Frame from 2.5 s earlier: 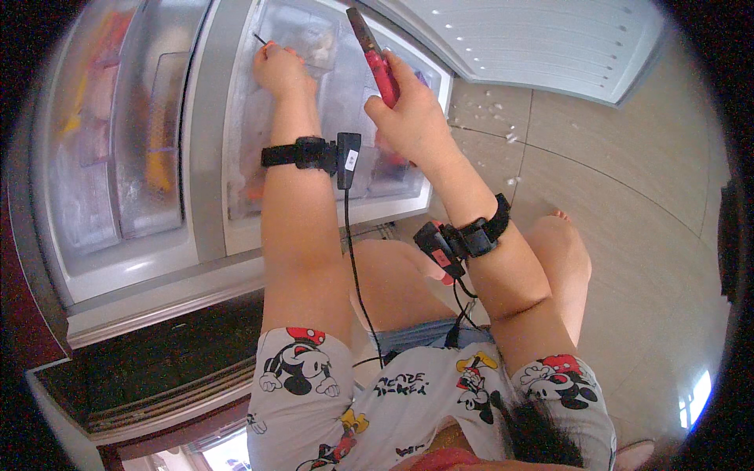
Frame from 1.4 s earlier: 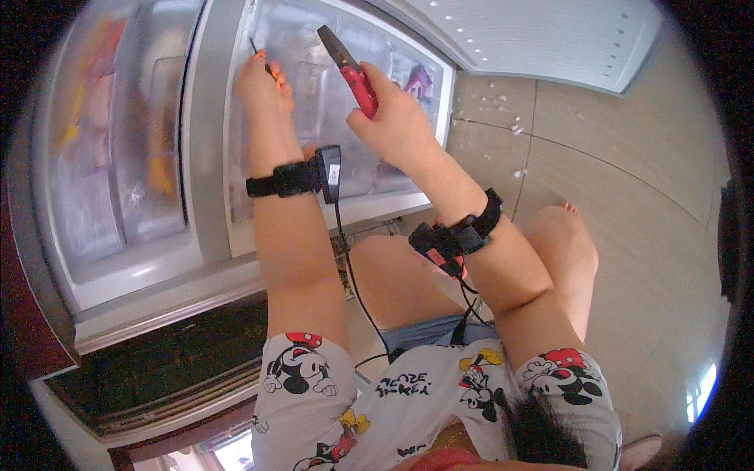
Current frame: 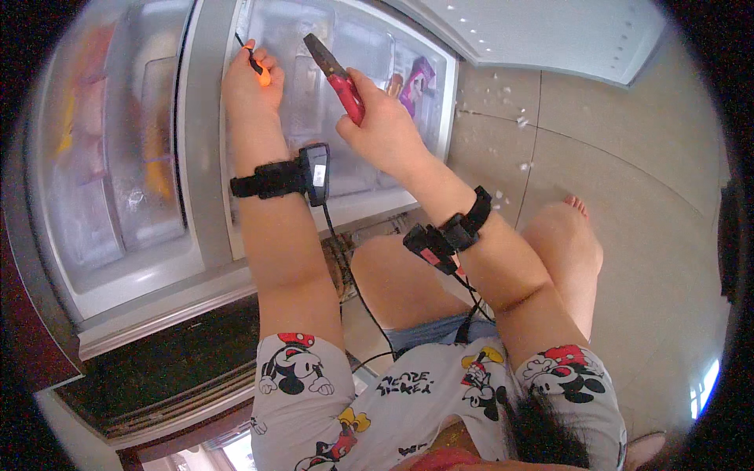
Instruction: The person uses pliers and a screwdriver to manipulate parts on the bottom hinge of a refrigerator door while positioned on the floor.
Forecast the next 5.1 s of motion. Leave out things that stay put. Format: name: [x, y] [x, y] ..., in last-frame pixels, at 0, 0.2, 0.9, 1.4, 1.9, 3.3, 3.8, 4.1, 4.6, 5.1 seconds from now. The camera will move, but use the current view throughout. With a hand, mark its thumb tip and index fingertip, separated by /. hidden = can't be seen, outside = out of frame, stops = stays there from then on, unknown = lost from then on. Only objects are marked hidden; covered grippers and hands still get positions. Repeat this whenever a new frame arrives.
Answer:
red-handled pliers: [339, 82] [338, 84] [336, 85] [333, 89] [297, 109] [270, 106] [266, 109] [257, 122] [256, 114] [252, 113]
orange and black screwdriver: [254, 64] [249, 67] [243, 90] [249, 82] [239, 68] [228, 89] [224, 84] [223, 95] [221, 86] [235, 76]
left hand: [245, 48]/[255, 42] [240, 51]/[250, 43] [236, 78]/[245, 67] [237, 68]/[258, 56] [225, 48]/[245, 29] [222, 77]/[232, 60] [216, 84]/[230, 66] [215, 86]/[230, 67] [213, 83]/[228, 64] [220, 81]/[242, 61]
right hand: [342, 120]/[352, 77] [340, 122]/[350, 75] [338, 123]/[348, 76] [354, 122]/[344, 68] [307, 136]/[272, 80] [298, 98]/[242, 102] [288, 102]/[233, 103] [280, 109]/[226, 112] [281, 107]/[227, 105] [268, 110]/[227, 103]

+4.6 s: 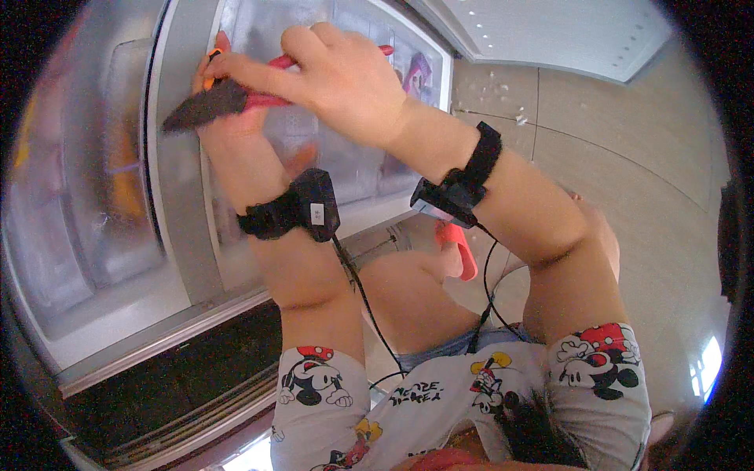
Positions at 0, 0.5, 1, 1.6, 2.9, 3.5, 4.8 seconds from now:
red-handled pliers: [259, 91] [255, 90] [275, 94] [280, 86] [303, 86] [392, 72] [392, 53]
orange and black screwdriver: [213, 62] [229, 52] [227, 60] [228, 56] [262, 66] [262, 92] [271, 88]
left hand: [205, 59]/[222, 38] [212, 57]/[238, 36] [216, 59]/[233, 43] [235, 74]/[243, 54] [247, 56]/[262, 45] [244, 94]/[268, 66] [253, 92]/[274, 75]
right hand: [288, 85]/[227, 78] [274, 88]/[226, 76] [296, 96]/[248, 77] [295, 97]/[254, 62] [326, 103]/[288, 60] [391, 111]/[379, 40] [377, 103]/[386, 30]

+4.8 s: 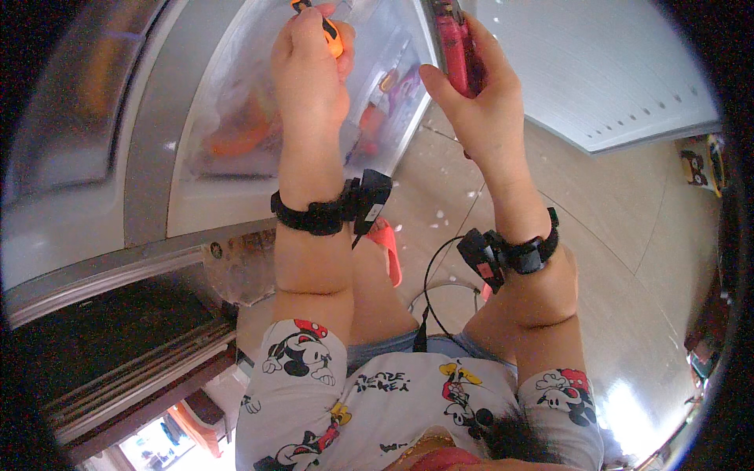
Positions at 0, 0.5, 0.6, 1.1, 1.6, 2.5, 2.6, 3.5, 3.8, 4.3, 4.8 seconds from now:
red-handled pliers: [454, 39] [444, 44] [443, 49] [460, 45] [488, 40] [512, 17] [506, 13] outside outside outside outside
orange and black screwdriver: [316, 20] [305, 38] [307, 43] [344, 32] hidden hidden hidden hidden hidden hidden outside
left hand: [300, 14]/[323, 11] [284, 34]/[318, 20] [286, 40]/[320, 27] [312, 15]/[348, 8] [296, 3]/outside outside outside outside outside outside outside
right hand: [419, 71]/[456, 21] [412, 73]/[448, 23] [411, 76]/[447, 26] [428, 76]/[459, 20] [451, 72]/[481, 20] [458, 42]/outside [455, 35]/outside outside outside [432, 0]/outside outside

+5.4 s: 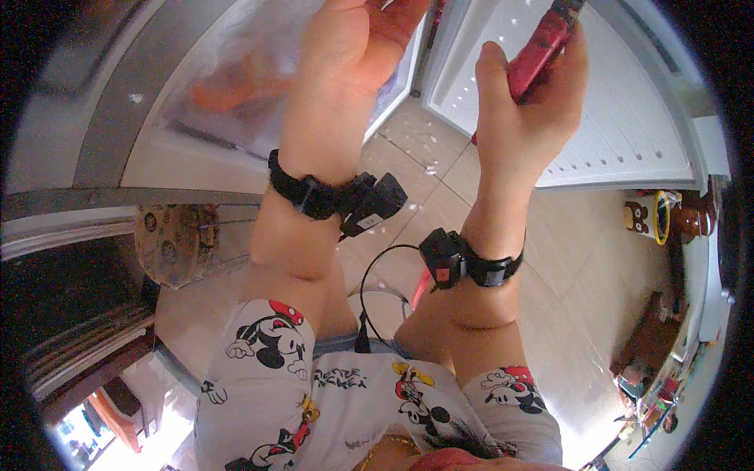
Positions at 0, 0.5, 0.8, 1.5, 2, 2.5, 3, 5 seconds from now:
red-handled pliers: [545, 41] [532, 41] [476, 35] [465, 29] [464, 30] [466, 31] [479, 29] [504, 27]
right hand: [494, 55]/[565, 22] [472, 48]/[549, 13] [434, 56]/[493, 0] [417, 40]/outside [424, 31]/outside [438, 51]/outside [448, 44]/outside [463, 34]/outside

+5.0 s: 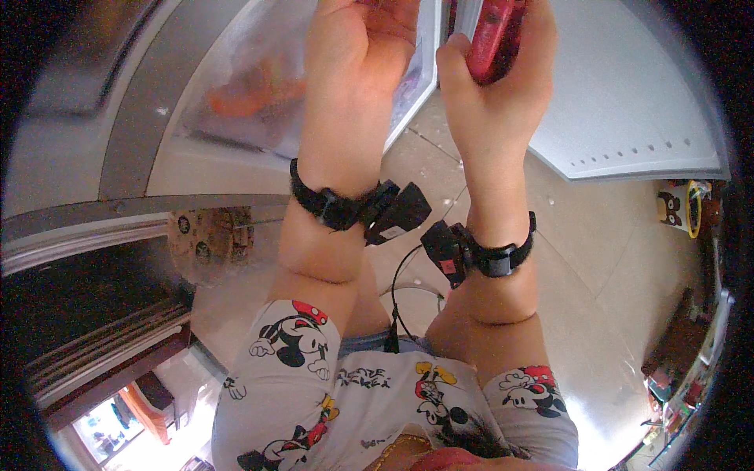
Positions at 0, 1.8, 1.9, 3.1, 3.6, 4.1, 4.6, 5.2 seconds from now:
red-handled pliers: [497, 26] [480, 45] [495, 49] [505, 39] [461, 27] [500, 39] [470, 31] [450, 44]
orange and black screwdriver: hidden outside outside hidden hidden hidden hidden [373, 20]
left hand: outside outside outside outside outside outside outside [325, 7]/[350, 4]
right hand: [455, 41]/outside [440, 57]/outside [447, 58]/[519, 6] [452, 55]/[518, 4] [437, 44]/outside [435, 45]/outside [428, 59]/outside [426, 75]/[473, 6]

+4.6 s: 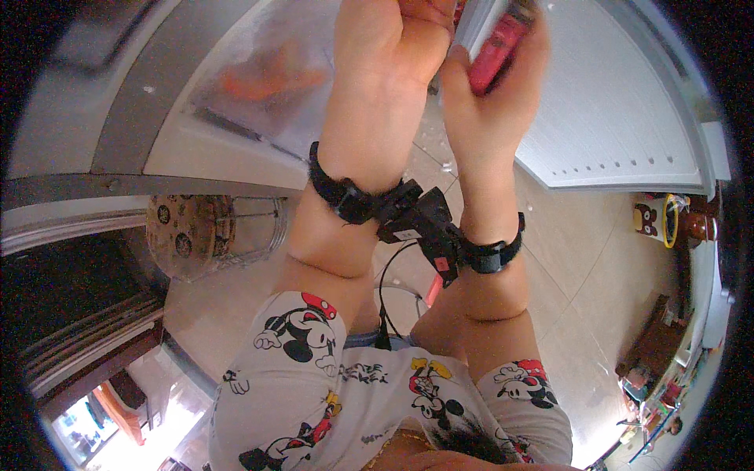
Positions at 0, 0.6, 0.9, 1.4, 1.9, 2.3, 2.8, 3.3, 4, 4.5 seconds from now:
red-handled pliers: [502, 41] [478, 50] [459, 56] [432, 92] [404, 87] [423, 97] [437, 105] [411, 85] [416, 78] [483, 67]
orange and black screwdriver: hidden [406, 16] [374, 31] [381, 23] [386, 24] [383, 22] [388, 23] [382, 19] [369, 21] hidden
left hand: outside outside [352, 14]/[368, 16] [349, 5]/[369, 9] [352, 4]/[367, 8] [348, 1]/[367, 5] [353, 7]/[370, 8] [345, 2]/[366, 5] [333, 1]/[365, 9] outside
right hand: [458, 60]/outside [450, 74]/[505, 21] [432, 84]/[477, 26] [395, 108]/[450, 71] [360, 91]/[419, 69] [372, 90]/[436, 73] [388, 90]/[453, 74] [374, 90]/[426, 64] [377, 88]/[430, 56] [441, 67]/[511, 42]

